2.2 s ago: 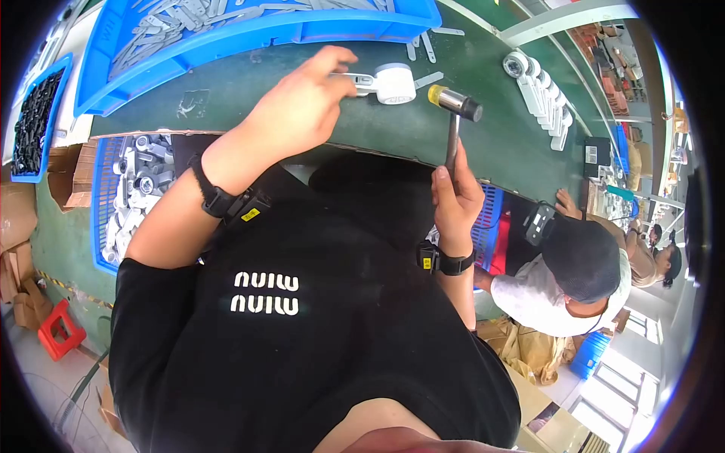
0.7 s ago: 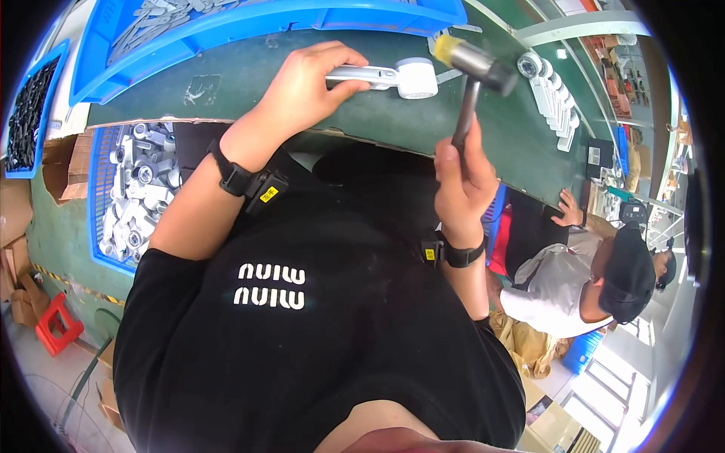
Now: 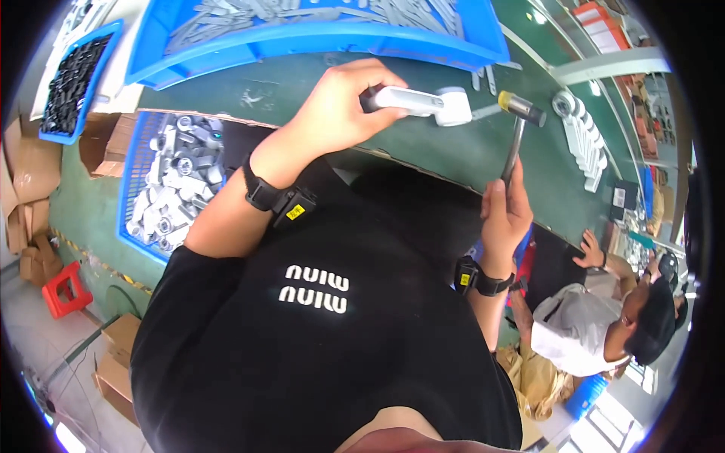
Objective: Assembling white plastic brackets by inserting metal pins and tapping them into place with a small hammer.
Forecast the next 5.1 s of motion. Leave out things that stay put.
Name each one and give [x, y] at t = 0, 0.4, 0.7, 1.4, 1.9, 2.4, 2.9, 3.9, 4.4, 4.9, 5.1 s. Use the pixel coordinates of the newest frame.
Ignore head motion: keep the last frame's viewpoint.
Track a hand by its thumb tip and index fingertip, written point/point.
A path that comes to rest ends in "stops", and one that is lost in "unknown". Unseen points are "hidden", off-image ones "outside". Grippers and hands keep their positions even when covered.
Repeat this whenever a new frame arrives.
small hammer with yellow and black head: [518, 134] [499, 113] [513, 124] [491, 124] [532, 107] [490, 87] [468, 86] [435, 95] [456, 105] [495, 163] [474, 159]
white plastic bracket with round head: [425, 104] [384, 106] [419, 124] [419, 124] [419, 124] [412, 125] [408, 125] [403, 116] [415, 122] stops
flat gray strip: hidden hidden hidden hidden [459, 114] [433, 125] [426, 127] [428, 130] [441, 133] stops
left hand: [396, 112]/[405, 88] [448, 132]/[463, 105] [435, 67]/[437, 52] [266, 12]/[269, 9] [437, 112]/[437, 96] [413, 130]/[432, 94] [413, 138]/[419, 109] [421, 139]/[426, 129] [419, 134]/[424, 129] [421, 136]/[421, 130] [426, 134]/[425, 129]
right hand: [495, 183]/[510, 156] [484, 160]/[495, 134] [493, 164]/[503, 137] [472, 162]/[472, 138] [488, 139]/[483, 114] [464, 128]/[457, 126] [451, 128]/[448, 132] [437, 132]/[440, 140] [459, 146]/[471, 120] [479, 211]/[491, 182] [474, 205]/[486, 175]

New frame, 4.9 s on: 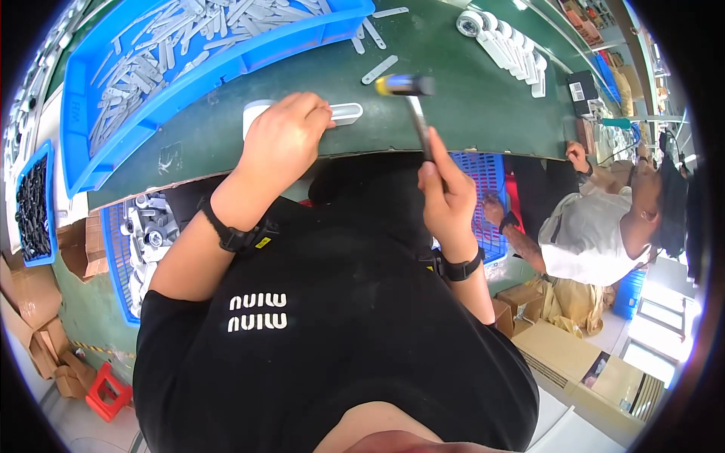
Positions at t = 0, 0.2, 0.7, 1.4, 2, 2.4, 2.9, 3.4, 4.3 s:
small hammer with yellow and black head: [416, 113] [390, 120] [383, 131] [414, 83] [419, 79] [359, 99] [404, 78] [420, 81] [379, 81]
white plastic bracket with round head: [306, 116] [311, 112] [335, 96] [322, 93] [318, 94] [313, 99] stops
flat gray strip: [339, 112] [342, 109] [329, 104] [311, 99] [311, 98] [307, 99] [308, 98] [317, 94] [315, 95]
left hand: [327, 122]/[323, 117] [330, 119]/[327, 114] [317, 142]/[334, 134] [291, 118]/[294, 106] [292, 118]/[296, 106] [291, 118]/[294, 108] [294, 116]/[294, 108] [313, 109]/[311, 98] [313, 106]/[312, 97]
right hand: [420, 167]/[421, 134] [412, 164]/[410, 129] [400, 173]/[404, 137] [407, 140]/[409, 103] [407, 144]/[412, 108] [389, 148]/[384, 113] [395, 145]/[398, 107] [401, 142]/[409, 105] [392, 140]/[395, 103]

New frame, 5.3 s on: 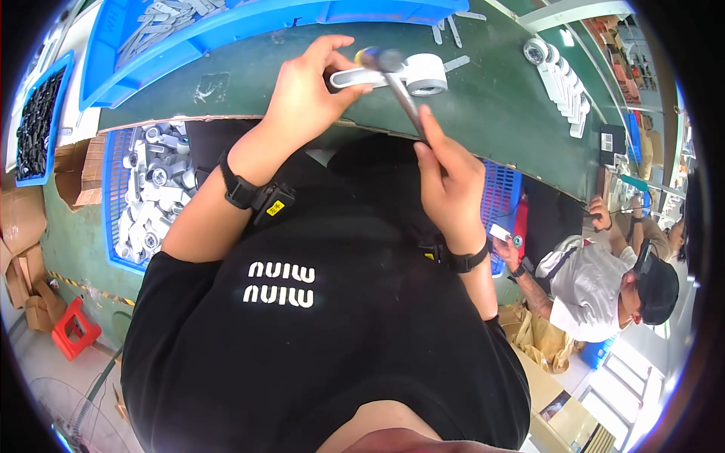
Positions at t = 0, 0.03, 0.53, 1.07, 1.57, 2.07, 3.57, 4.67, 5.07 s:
small hammer with yellow and black head: [398, 88] [414, 90] [364, 90] [472, 75] [536, 93] hidden [442, 63] [439, 58] [454, 35]
white plastic bracket with round head: [394, 77] [396, 77] [400, 72] [376, 68] [140, 163] hidden hidden hidden hidden
white plastic bracket with round head: [544, 68] [544, 68] [544, 68] [544, 68] [544, 68] [544, 68] [544, 68] [544, 68] [345, 87]
flat gray strip: hidden hidden hidden hidden hidden hidden hidden [372, 88] [388, 83]
left hand: [367, 87]/[353, 43] [367, 88]/[353, 43] [361, 84]/[336, 27] [334, 80]/[340, 63] [108, 158]/[120, 156] [145, 206]/[139, 210] [223, 5]/[208, 0] [340, 82]/[337, 80] [362, 93]/[364, 57]
right hand: [420, 150]/[421, 111] [421, 150]/[424, 110] [404, 147]/[396, 107] [455, 130]/[469, 101] [518, 119]/[523, 114] [547, 89]/[554, 82] [427, 108]/[425, 88] [406, 95]/[404, 94] [422, 79]/[421, 84]

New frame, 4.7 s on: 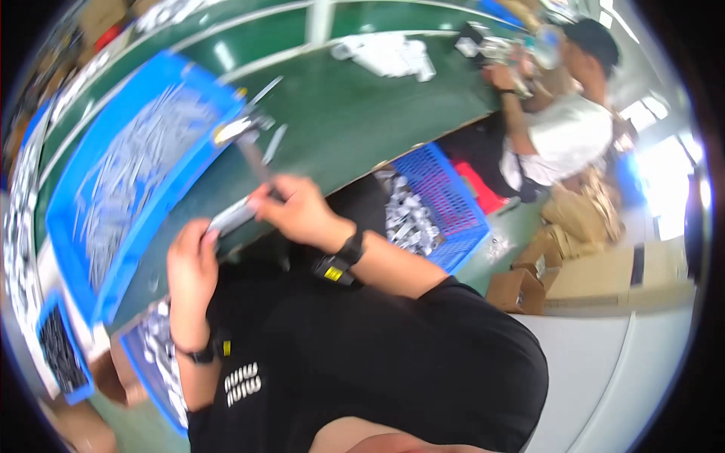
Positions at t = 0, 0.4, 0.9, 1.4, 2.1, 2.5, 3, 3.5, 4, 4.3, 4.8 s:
small hammer with yellow and black head: [255, 156] [252, 130] [248, 144] [239, 163] [272, 153] [312, 178] [331, 160] [301, 170] [261, 186] [255, 191] [280, 148]
white plastic bracket with round head: [217, 230] [221, 223] [231, 220] [232, 218] [230, 218] [231, 218] [228, 218] [225, 206] stops
flat gray strip: [232, 215] [241, 202] [247, 205] [247, 205] [251, 204] [253, 203] [239, 207] [224, 210] [216, 212] stops
left hand: [211, 229]/[210, 228] [231, 222]/[213, 202] [236, 220]/[225, 214] [236, 217]/[227, 219] [245, 215]/[239, 217] [246, 214]/[239, 214] [250, 208]/[247, 208] [224, 227]/[220, 216] [214, 229]/[212, 222] stops
right hand: [255, 201]/[256, 199] [260, 179]/[265, 180] [260, 187]/[269, 189] [259, 194]/[265, 192] [300, 196]/[286, 168] [336, 217]/[319, 191] [343, 204]/[336, 169] [322, 209]/[307, 179] [297, 213]/[278, 188] [300, 206]/[283, 177] [292, 210]/[274, 181]

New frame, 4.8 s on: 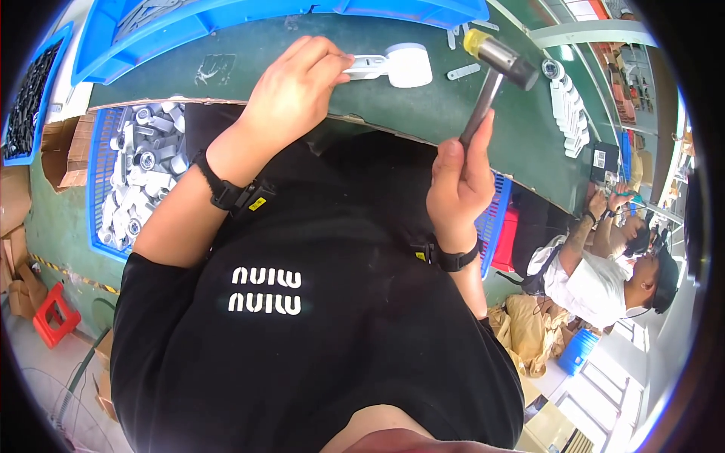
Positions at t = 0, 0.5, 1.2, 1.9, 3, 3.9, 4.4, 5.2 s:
small hammer with yellow and black head: [491, 88] [436, 75] [413, 81] [424, 77] [499, 90] [481, 86] [431, 86] [425, 80]
left hand: [340, 75]/[345, 66] [339, 75]/[344, 65] [341, 75]/[344, 37] [342, 75]/[350, 62] [341, 78]/[346, 62] [350, 79]/[355, 50] [365, 77]/[373, 48] [371, 81]/[379, 47]
right hand: [437, 139]/[455, 103] [430, 142]/[439, 103] [424, 142]/[430, 103] [445, 138]/[458, 103] [446, 142]/[468, 105] [452, 134]/[452, 93] [447, 131]/[449, 85] [442, 133]/[442, 88]

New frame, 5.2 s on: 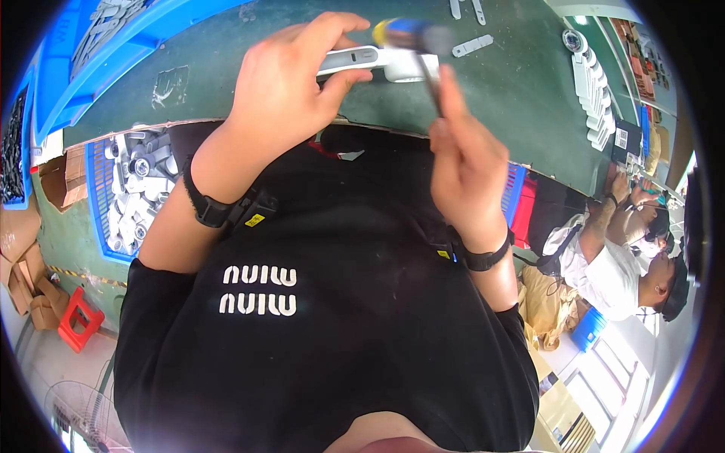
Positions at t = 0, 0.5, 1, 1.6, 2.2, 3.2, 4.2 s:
small hammer with yellow and black head: [425, 66] [402, 67] [411, 72] [512, 85] [517, 70] [434, 31] [437, 33]
white plastic bracket with round head: [379, 60] [377, 60] [378, 62] [380, 62] [372, 19] [344, 68] [351, 68]
left hand: [357, 69]/[361, 27] [366, 75]/[353, 18] [365, 76]/[351, 21] [364, 75]/[349, 21] [353, 18]/outside [381, 89]/[390, 67] [378, 92]/[373, 80]
right hand: [448, 130]/[446, 77] [441, 121]/[435, 66] [442, 124]/[436, 72] [452, 130]/[453, 86] [424, 112]/[468, 62] [411, 67]/[404, 63] [408, 76]/[402, 66]

